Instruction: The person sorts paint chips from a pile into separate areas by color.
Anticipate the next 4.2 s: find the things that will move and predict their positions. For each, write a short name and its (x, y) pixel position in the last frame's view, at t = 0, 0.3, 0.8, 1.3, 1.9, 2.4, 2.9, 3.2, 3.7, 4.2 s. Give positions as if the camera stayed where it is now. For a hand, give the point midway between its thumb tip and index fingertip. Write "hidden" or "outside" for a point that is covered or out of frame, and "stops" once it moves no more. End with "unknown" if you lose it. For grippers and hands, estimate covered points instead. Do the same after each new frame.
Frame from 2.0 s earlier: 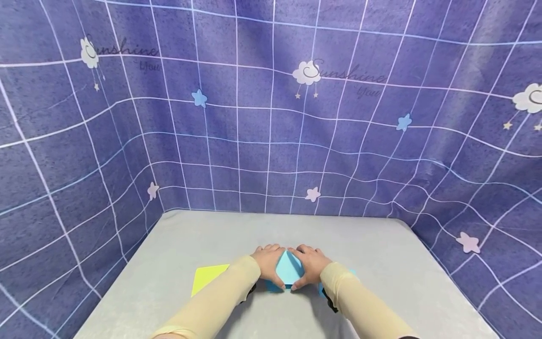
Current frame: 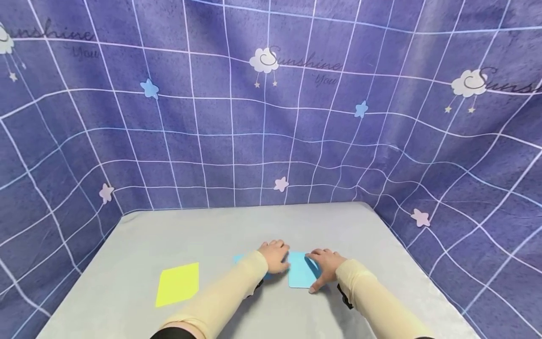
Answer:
light blue paint chip: (253, 266) (252, 269) (245, 271) (238, 274) (242, 275) (242, 275) (249, 267) (257, 267) (276, 266) (297, 268)
left hand: (284, 256) (258, 252) (239, 270) (236, 275) (237, 276) (239, 272) (245, 266) (251, 266) (267, 263) (284, 266)
right hand: (302, 272) (287, 269) (255, 271) (249, 273) (248, 272) (248, 271) (255, 265) (261, 263) (278, 262) (296, 266)

